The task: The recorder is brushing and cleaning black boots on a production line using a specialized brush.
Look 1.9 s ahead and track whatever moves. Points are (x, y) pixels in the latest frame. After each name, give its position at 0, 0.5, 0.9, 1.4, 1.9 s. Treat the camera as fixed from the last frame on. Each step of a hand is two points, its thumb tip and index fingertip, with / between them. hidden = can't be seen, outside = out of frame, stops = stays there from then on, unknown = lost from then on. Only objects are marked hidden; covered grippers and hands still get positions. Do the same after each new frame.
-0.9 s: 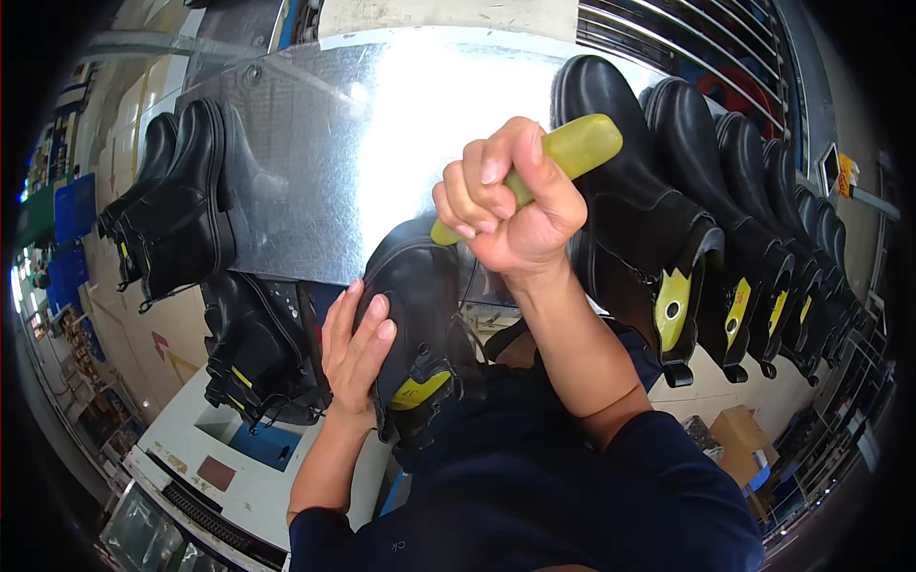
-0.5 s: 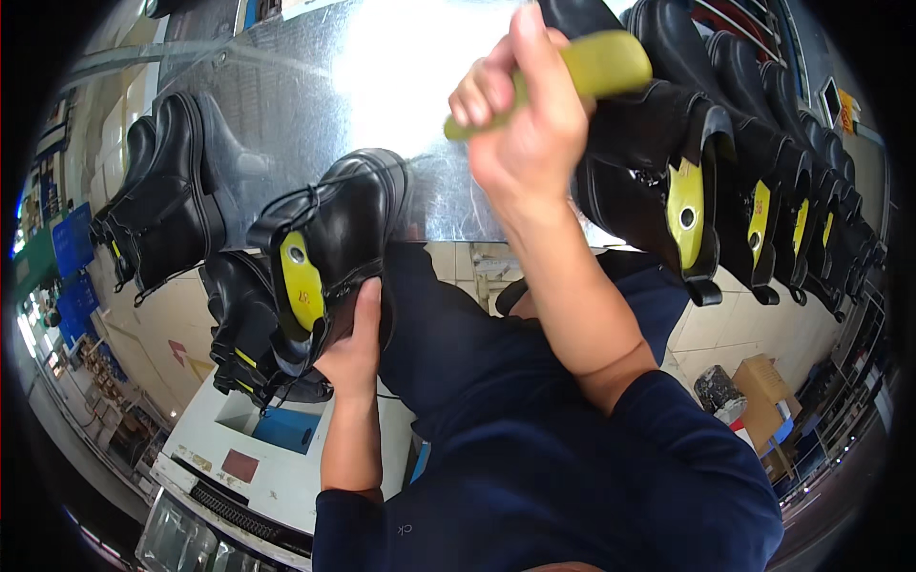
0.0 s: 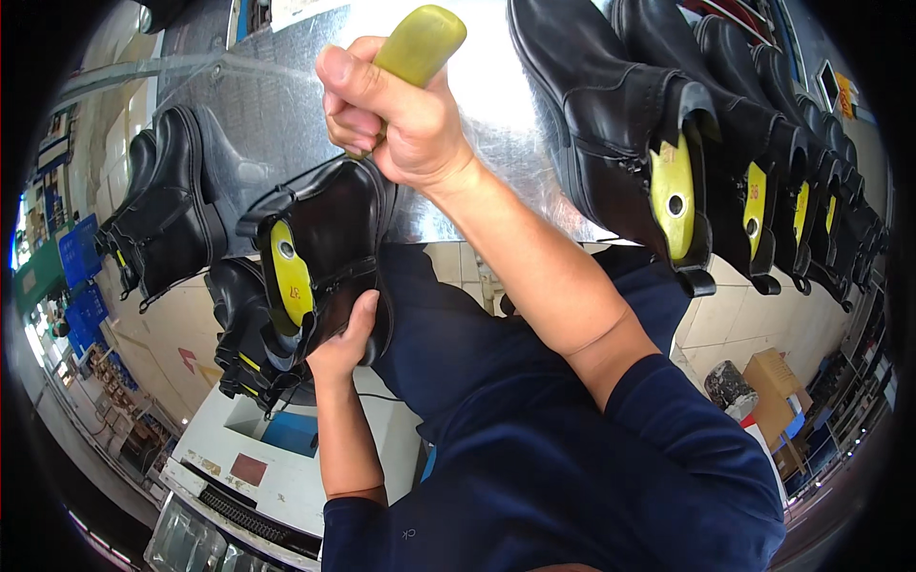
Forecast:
black boot with yellow last inside: (322, 260) (315, 250) (326, 246) (300, 247) (299, 265)
yellow-green handled brush tool: (401, 69) (412, 82) (431, 96) (432, 196) (367, 72)
left hand: (368, 293)/(329, 261) (371, 274)/(331, 253) (391, 267)/(351, 248) (341, 265)/(306, 243) (335, 287)/(297, 257)
right hand: (327, 60)/(332, 106) (332, 84)/(343, 109) (351, 78)/(347, 121) (384, 172)/(380, 200) (306, 43)/(307, 79)

